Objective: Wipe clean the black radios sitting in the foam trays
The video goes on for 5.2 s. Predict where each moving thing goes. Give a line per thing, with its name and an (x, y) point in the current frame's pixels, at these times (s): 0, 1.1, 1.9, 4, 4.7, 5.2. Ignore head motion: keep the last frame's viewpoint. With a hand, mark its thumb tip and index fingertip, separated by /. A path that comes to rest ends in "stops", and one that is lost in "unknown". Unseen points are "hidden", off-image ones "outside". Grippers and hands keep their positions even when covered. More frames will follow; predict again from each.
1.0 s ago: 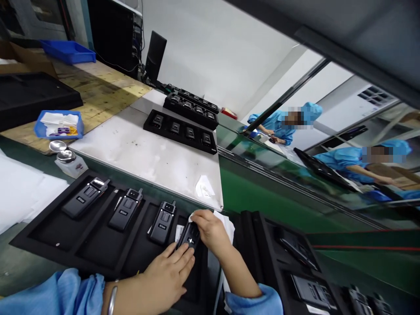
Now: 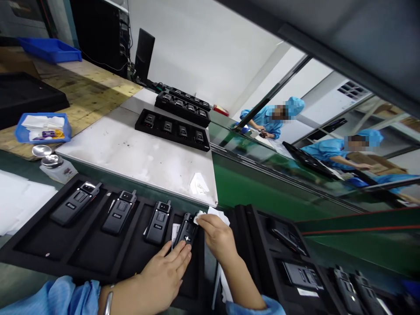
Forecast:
small crumpled white wipe: (198, 218) (186, 242) (156, 224) (208, 258) stops
left hand: (186, 279)/(192, 254) (178, 283)/(183, 265) (143, 279)/(148, 257) unknown
right hand: (205, 222)/(192, 219) (191, 241)/(185, 239) (154, 228)/(150, 230) (235, 278)/(233, 267) (230, 256)/(227, 247) (199, 184)/(201, 189)

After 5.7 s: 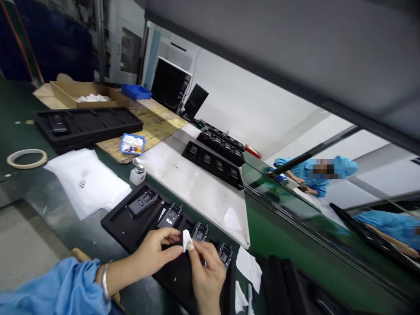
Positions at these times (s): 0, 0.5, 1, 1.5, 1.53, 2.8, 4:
folded white wipe: (187, 240) (167, 251) (150, 243) (143, 171) (141, 170) (177, 223) (139, 204)
black handheld radio: (142, 202) (142, 202) (142, 202) (142, 202) (142, 202) (155, 200) (137, 218)
left hand: (178, 246)/(180, 237) (164, 251)/(168, 242) (144, 235)/(149, 224) (123, 220)/(130, 220) (123, 221)/(130, 220) (151, 204)/(153, 181) (131, 225)/(130, 193)
right hand: (193, 247)/(191, 244) (170, 255)/(168, 244) (148, 250)/(148, 242) (149, 177)/(142, 171) (148, 175)/(141, 171) (181, 233)/(177, 221) (150, 211)/(133, 208)

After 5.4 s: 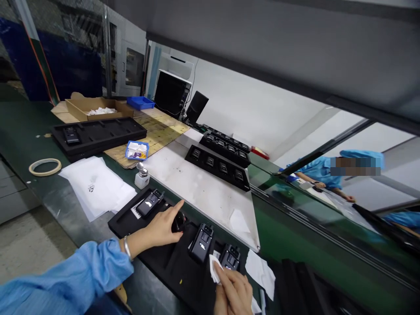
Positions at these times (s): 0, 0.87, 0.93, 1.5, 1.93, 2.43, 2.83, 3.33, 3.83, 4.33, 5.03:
folded white wipe: (215, 268) (177, 230) (179, 234) (197, 239) (214, 266) (229, 304) (249, 314) (209, 263) (222, 258) (242, 285) (255, 305)
black handheld radio: (178, 222) (171, 245) (170, 248) (172, 248) (173, 234) (173, 219) stops
black handheld radio: (201, 242) (201, 242) (201, 242) (201, 242) (201, 242) (207, 245) (206, 251) (200, 270) (201, 271) (202, 248) (199, 236)
black handheld radio: (230, 260) (230, 260) (230, 260) (230, 260) (230, 260) (230, 260) (230, 260) (230, 260) (230, 260) (230, 260) (233, 276)
left hand: (178, 231)/(182, 200) (165, 254)/(170, 220) (165, 254)/(170, 219) (165, 253)/(171, 220) (175, 238)/(177, 206) (213, 238)/(210, 209) (207, 263)/(215, 225) (198, 279)/(207, 245) (198, 279)/(208, 245) (205, 257)/(207, 220) (247, 271)/(243, 235)
right hand: (220, 280)/(213, 263) (185, 237)/(172, 236) (185, 237)/(172, 236) (205, 245)/(195, 237) (221, 277)/(214, 262) outside/(232, 302) outside/(248, 310) (224, 269)/(207, 263) (231, 266)/(217, 256) (247, 298)/(243, 286) (255, 314)/(254, 303)

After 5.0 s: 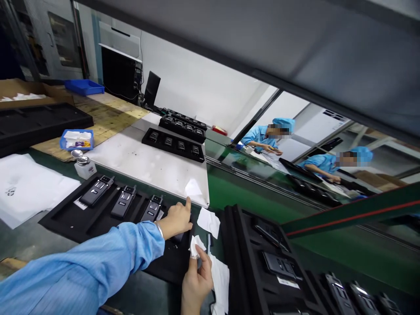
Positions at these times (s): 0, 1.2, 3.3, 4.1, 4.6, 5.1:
folded white wipe: (196, 248) (185, 235) (98, 214) (102, 182) (105, 176) (104, 177)
black handheld radio: (180, 233) (175, 245) hidden hidden hidden hidden
left hand: (192, 226)/(189, 198) (171, 257)/(177, 219) (87, 222)/(97, 216) (95, 230)/(103, 208) (98, 224)/(101, 206) (92, 227)/(101, 206)
right hand: (194, 254)/(196, 247) (194, 243)/(180, 237) (108, 214)/(105, 210) (111, 179)/(101, 182) (114, 170)/(108, 174) unknown

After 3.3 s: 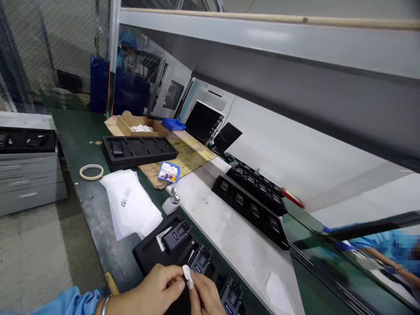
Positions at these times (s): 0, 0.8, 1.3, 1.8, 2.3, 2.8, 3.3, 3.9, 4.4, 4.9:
folded white wipe: (187, 274) (186, 224) (186, 216) (186, 218) (186, 220) (189, 227) (221, 240) (208, 251) (207, 244) (229, 267)
left hand: (179, 280)/(185, 275) (167, 279)/(178, 254) (174, 277)/(178, 252) (166, 275)/(179, 253) (167, 272)/(180, 251) (168, 273)/(180, 251) (169, 276)/(184, 257) outside/(206, 288) (188, 310)/(207, 286) (189, 306)/(209, 286)
right hand: (197, 281)/(191, 270) (195, 226)/(186, 224) (196, 214)/(189, 216) unknown

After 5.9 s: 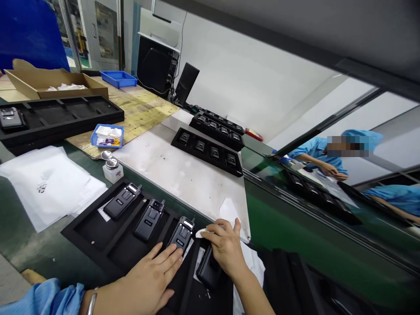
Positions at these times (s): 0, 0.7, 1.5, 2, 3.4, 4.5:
folded white wipe: (201, 233) (207, 236) (222, 246) (214, 235) (216, 279) (170, 245)
left hand: (171, 287)/(186, 260) (163, 283)/(184, 259) outside/(221, 290) outside/(220, 289) (190, 314)/(198, 294) (160, 292)/(168, 270)
right hand: (211, 231)/(198, 232) (221, 239)/(208, 239) (235, 251)/(220, 248) (229, 242)/(215, 238) (223, 285)/(214, 274) (178, 248)/(168, 242)

